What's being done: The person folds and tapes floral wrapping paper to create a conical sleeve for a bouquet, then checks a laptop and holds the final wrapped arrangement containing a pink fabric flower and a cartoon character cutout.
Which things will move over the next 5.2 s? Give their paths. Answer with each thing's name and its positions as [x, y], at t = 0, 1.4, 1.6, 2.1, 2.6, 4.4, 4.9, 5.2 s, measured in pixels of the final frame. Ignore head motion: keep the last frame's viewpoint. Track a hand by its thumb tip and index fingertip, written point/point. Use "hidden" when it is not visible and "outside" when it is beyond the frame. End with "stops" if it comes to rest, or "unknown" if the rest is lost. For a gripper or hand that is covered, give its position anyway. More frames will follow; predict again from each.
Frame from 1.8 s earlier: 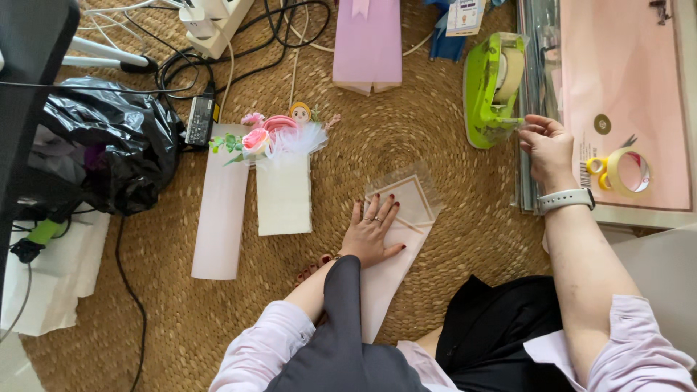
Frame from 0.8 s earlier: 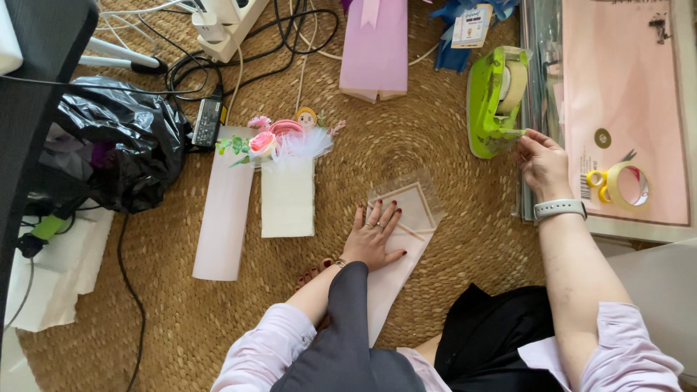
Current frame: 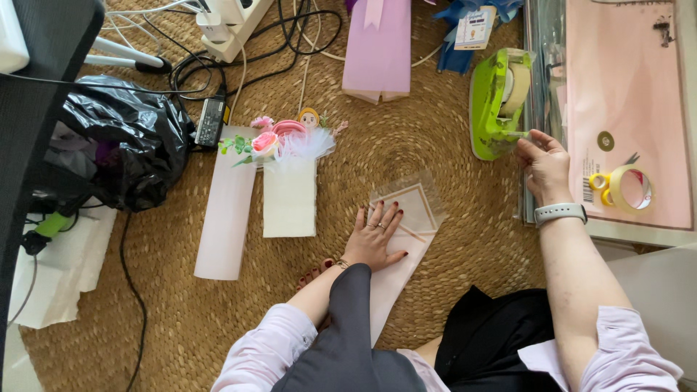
pale pink wrapping paper cone: [399, 264] [399, 264] [401, 261] [402, 249] [444, 221] [418, 223] [417, 252] [418, 257]
pink flower arrangement on white foam block: [290, 173] [290, 173] [290, 173] [290, 173] [292, 159] [443, 189] [435, 200] [432, 200]
left hand: [408, 258]/[404, 217] [408, 258]/[403, 216] [405, 259]/[402, 217] [409, 251]/[400, 202] [322, 206]/[266, 191] outside outside outside
right hand: [519, 144]/[533, 133] [525, 141]/[529, 149] [513, 179]/[508, 193] [406, 239]/[416, 239] [469, 212]/[471, 212] [492, 201]/[476, 190] [454, 220]/[443, 209] [451, 220]/[442, 212]

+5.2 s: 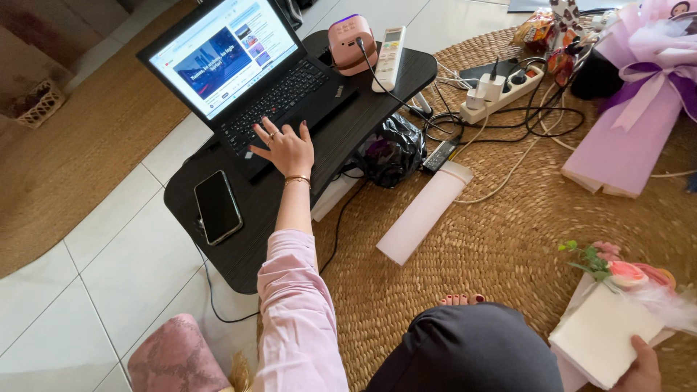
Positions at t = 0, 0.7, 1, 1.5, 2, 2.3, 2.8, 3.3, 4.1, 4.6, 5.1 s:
pale pink wrapping paper cone: [571, 359] [573, 313] [573, 307] [574, 302] stops
left hand: [304, 128]/[291, 140] [305, 129]/[293, 141] [302, 129]/[290, 140] [309, 129]/[297, 139] [315, 130]/[301, 132] [320, 131]/[306, 130] [319, 131]/[303, 132] [319, 132]/[303, 135] [318, 131]/[303, 131] [318, 131]/[298, 129] [318, 132]/[298, 127]

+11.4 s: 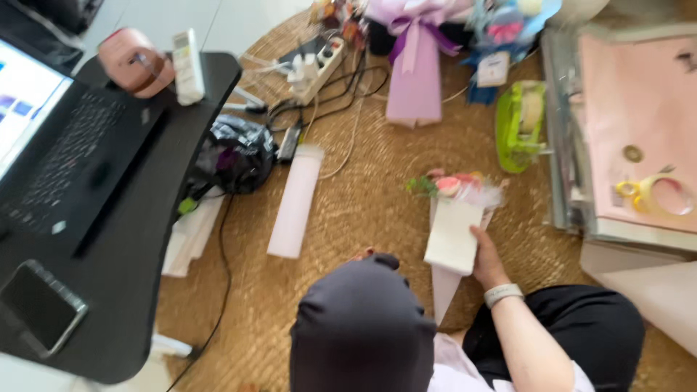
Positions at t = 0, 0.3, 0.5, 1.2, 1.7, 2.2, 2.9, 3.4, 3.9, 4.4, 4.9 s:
pale pink wrapping paper cone: [444, 285] [446, 284] [447, 285] [493, 221] [489, 226] [489, 229] [445, 209] [445, 208] [444, 206] [492, 228] [459, 288]
pink flower arrangement on white foam block: [456, 221] [457, 219] [458, 223] [464, 219] [461, 219] [461, 221] [467, 210] [467, 204] [466, 199] [464, 221] [476, 214]
smartphone: [40, 307] [40, 307] [40, 307] [45, 295] [38, 300] [34, 294] outside outside outside [43, 302] [85, 310]
right hand: [469, 229]/[460, 233] [469, 226]/[460, 227] [470, 232]/[462, 230] [477, 235]/[465, 230] [476, 235]/[464, 230] [476, 235]/[463, 233] [482, 228]/[476, 226] unknown

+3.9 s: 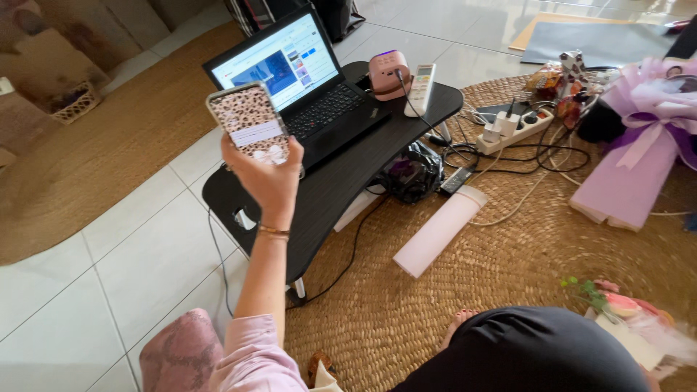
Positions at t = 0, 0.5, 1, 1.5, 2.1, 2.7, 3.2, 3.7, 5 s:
pale pink wrapping paper cone: [591, 316] [656, 374] outside outside outside outside outside outside [689, 210]
pink flower arrangement on white foam block: [627, 324] [617, 345] [648, 343] outside outside outside outside outside [673, 349]
smartphone: [254, 130] [257, 201] [275, 220] hidden hidden hidden hidden hidden hidden
left hand: [294, 145]/[226, 138] [276, 205]/[233, 211] [297, 178]/[262, 172] [624, 337]/[617, 283] [621, 330]/[587, 279] [523, 300]/[499, 265] [587, 293]/[580, 266] [628, 306]/[628, 276] [507, 360]/[520, 344]
right hand: [644, 363]/[637, 362] [629, 372]/[613, 359] [663, 377]/[657, 357] outside outside outside outside outside outside

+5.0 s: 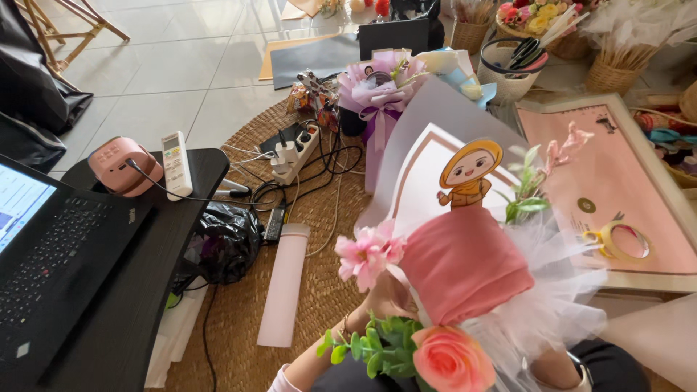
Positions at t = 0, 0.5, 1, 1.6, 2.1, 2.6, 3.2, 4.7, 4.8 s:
pale pink wrapping paper cone: [419, 174] [429, 155] [420, 163] [420, 147] [421, 134] [421, 142] [419, 151] [467, 158] [469, 155]
pink flower arrangement on white foam block: [466, 278] [470, 234] [460, 238] [451, 224] [444, 212] [445, 220] [462, 228] [480, 252] [478, 245]
left hand: [391, 367]/[390, 346] [359, 352]/[361, 336] [344, 328]/[349, 318] [396, 286]/[405, 281] [439, 284]/[438, 269] [389, 278]/[411, 283] [387, 284]/[413, 281] [441, 306]/[450, 274] [444, 305]/[451, 271]

